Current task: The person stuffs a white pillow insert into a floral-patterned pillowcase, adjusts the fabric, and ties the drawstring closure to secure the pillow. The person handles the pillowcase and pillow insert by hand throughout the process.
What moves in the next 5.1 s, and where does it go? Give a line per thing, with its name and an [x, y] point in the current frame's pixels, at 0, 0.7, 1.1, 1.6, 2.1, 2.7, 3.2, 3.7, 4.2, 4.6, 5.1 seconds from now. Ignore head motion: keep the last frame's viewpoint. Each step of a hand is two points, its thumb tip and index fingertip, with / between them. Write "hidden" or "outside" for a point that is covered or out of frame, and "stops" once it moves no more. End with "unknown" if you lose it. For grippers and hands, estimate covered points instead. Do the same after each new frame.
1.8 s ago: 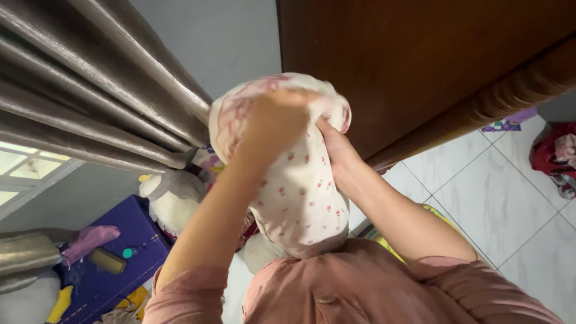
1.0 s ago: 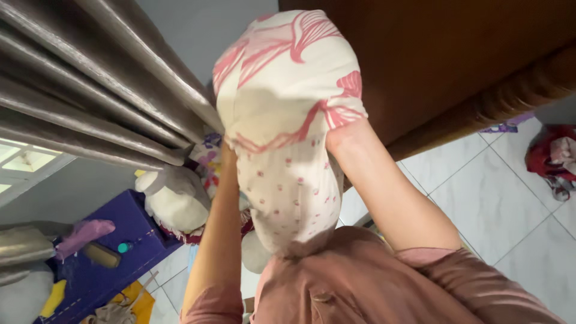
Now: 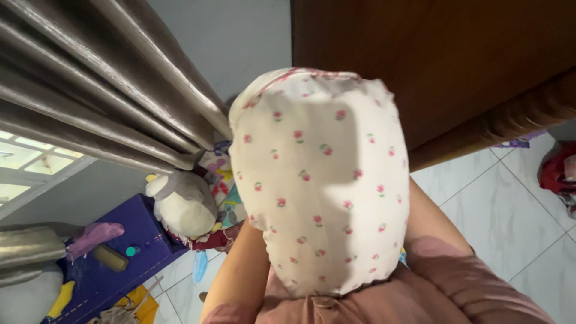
white bolster pillow insert with small pink flowers: [321, 184] [329, 198] [328, 204] [326, 239] [335, 229] [341, 224] [323, 264] [351, 274] [351, 246] [330, 235] [299, 242]
pink and cream floral drawstring pillowcase: [284, 76] [313, 93] [313, 88] [317, 119] [315, 146] [320, 129] [323, 136] [313, 151] [314, 160] [297, 168] [304, 185]
left hand: [297, 165]/[296, 152] [264, 159]/[258, 148] [258, 128]/[261, 124] [268, 145]/[261, 139] [286, 183]/[282, 186] [308, 169]/[314, 151] [309, 199]/[300, 194] [368, 241]/[352, 245] [327, 218]/[328, 216] [296, 207]/[295, 203] [278, 245]/[274, 241]
right hand: [368, 115]/[375, 112] [384, 108]/[382, 102] [362, 106]/[352, 108] [336, 190]/[327, 189] [379, 183]/[384, 176] [370, 148]/[367, 134] [340, 238]/[332, 235] [371, 200]/[368, 189] [385, 181]/[385, 167] [344, 195]/[337, 191] [334, 235]/[330, 227]

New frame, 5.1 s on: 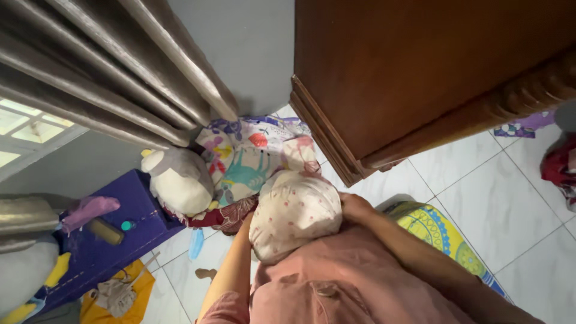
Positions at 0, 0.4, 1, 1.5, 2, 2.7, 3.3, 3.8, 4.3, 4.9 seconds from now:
white bolster pillow insert with small pink flowers: [295, 214] [301, 209] [273, 92] [278, 114] [310, 136] [299, 197] [327, 209] [328, 217] [330, 185] [298, 114]
pink and cream floral drawstring pillowcase: [301, 157] [304, 155] [297, 178] [310, 176] [305, 200] [348, 173] [347, 135] [315, 144] [288, 222] [308, 183]
left hand: [274, 217]/[271, 213] [293, 215]/[296, 211] [266, 161]/[266, 141] [264, 155]/[267, 145] [276, 165]/[280, 168] [263, 162]/[279, 165] [313, 157]/[305, 150] [269, 200]/[266, 186] [280, 205]/[288, 204] [281, 143]/[280, 137]
right hand: [330, 207]/[327, 199] [333, 195]/[327, 186] [330, 141]/[329, 91] [330, 140]/[329, 131] [348, 140]/[332, 143] [337, 179]/[338, 177] [307, 147]/[300, 145] [359, 187]/[346, 173] [369, 198]/[368, 192] [341, 130]/[323, 136]

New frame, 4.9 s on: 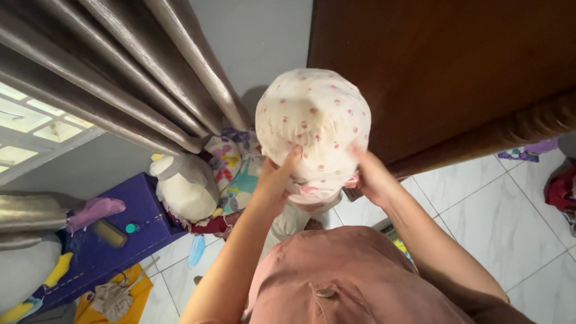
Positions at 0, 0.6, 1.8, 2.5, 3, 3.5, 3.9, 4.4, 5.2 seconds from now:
white bolster pillow insert with small pink flowers: [312, 126] [321, 151] [316, 190] [327, 225] [295, 179] [311, 176] [305, 202] [286, 214] [295, 192]
pink and cream floral drawstring pillowcase: [315, 193] [318, 199] [337, 180] [303, 189] [297, 149] [328, 215] [321, 239] [294, 238] [305, 218]
left hand: [294, 152]/[292, 146] [296, 149]/[299, 159] [331, 214]/[326, 186] [354, 227]/[339, 204] [277, 186]/[272, 183] [288, 183]/[286, 187] [282, 211]/[281, 211] [273, 209]/[267, 200] [267, 195]/[266, 196]
right hand: [352, 145]/[333, 150] [339, 187]/[342, 169] [338, 165]/[332, 168] [334, 167]/[327, 168] [325, 137]/[312, 138] [348, 160]/[343, 155] [330, 204]/[325, 181] [298, 235]/[271, 209] [274, 222]/[267, 214]

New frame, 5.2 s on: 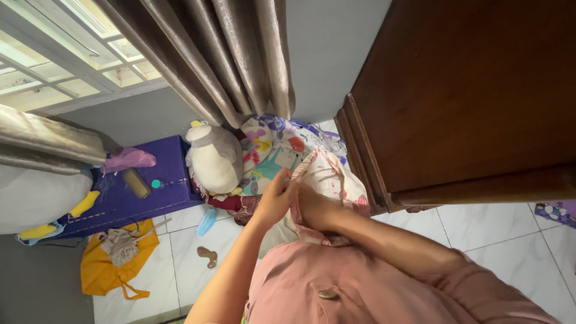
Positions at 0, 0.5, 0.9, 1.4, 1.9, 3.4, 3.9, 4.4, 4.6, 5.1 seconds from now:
pink and cream floral drawstring pillowcase: [328, 212] [347, 215] [347, 212] [331, 194] [305, 191] [324, 195] [340, 193] [344, 185] [344, 190] [337, 195]
left hand: [297, 181]/[296, 182] [290, 175]/[288, 178] [292, 181]/[289, 179] [326, 197]/[330, 184] [349, 173]/[347, 159] [323, 190]/[330, 192] [329, 189]/[335, 185] [358, 183]/[357, 163] [344, 175]/[346, 174] [307, 173]/[315, 175]
right hand: [296, 209]/[289, 200] [317, 145]/[322, 154] [321, 130]/[324, 134] [320, 124]/[325, 125] [326, 164]/[327, 162] [389, 161]/[392, 156] [369, 136]/[383, 128] [361, 134]/[372, 131] [367, 113]/[374, 112] [347, 167]/[343, 155]

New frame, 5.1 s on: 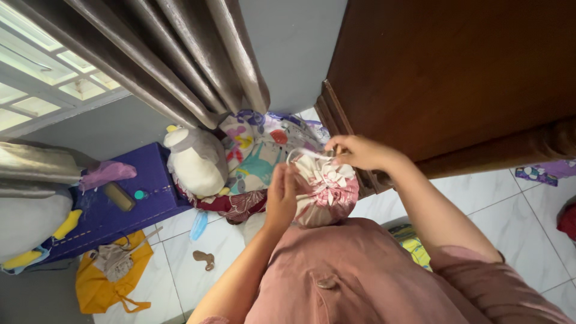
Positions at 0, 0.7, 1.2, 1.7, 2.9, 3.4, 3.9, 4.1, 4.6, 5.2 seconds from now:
left hand: [291, 171]/[298, 172] [271, 172]/[280, 176] [287, 171]/[292, 171] [286, 177]/[285, 185] [305, 175]/[314, 177] [302, 172]/[309, 175] [304, 176]/[306, 176] stops
right hand: [329, 160]/[325, 148] [327, 184]/[319, 178] [317, 199]/[312, 194] [320, 188]/[315, 188] [339, 176]/[336, 176] [378, 146]/[365, 140] [329, 160]/[324, 153] [321, 164]/[316, 165] [315, 173]/[312, 175] [316, 170]/[318, 172]

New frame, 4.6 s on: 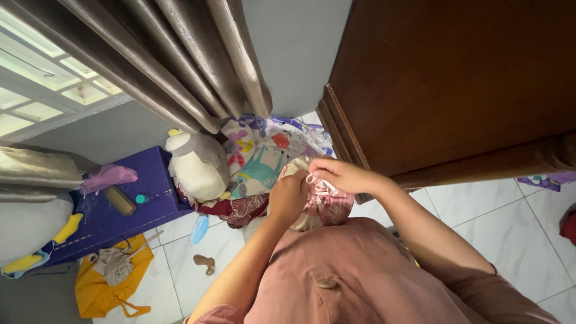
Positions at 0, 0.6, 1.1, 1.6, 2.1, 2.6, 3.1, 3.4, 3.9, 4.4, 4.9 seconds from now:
left hand: [309, 179]/[307, 179] [307, 176]/[306, 175] [311, 184]/[306, 165] [301, 182]/[301, 182] [295, 200]/[288, 211] [275, 202]/[267, 219] [256, 186]/[257, 192] [301, 184]/[285, 138] [314, 173]/[306, 158] [317, 174]/[308, 163] [315, 177]/[311, 168]
right hand: [315, 174]/[312, 176] [316, 171]/[318, 174] [319, 167]/[314, 175] [319, 170]/[315, 171] [337, 157]/[338, 153] [339, 163]/[350, 156] [332, 167]/[333, 163] [324, 179]/[322, 175] [330, 188]/[326, 183] [328, 184]/[323, 181] [318, 167]/[317, 160]

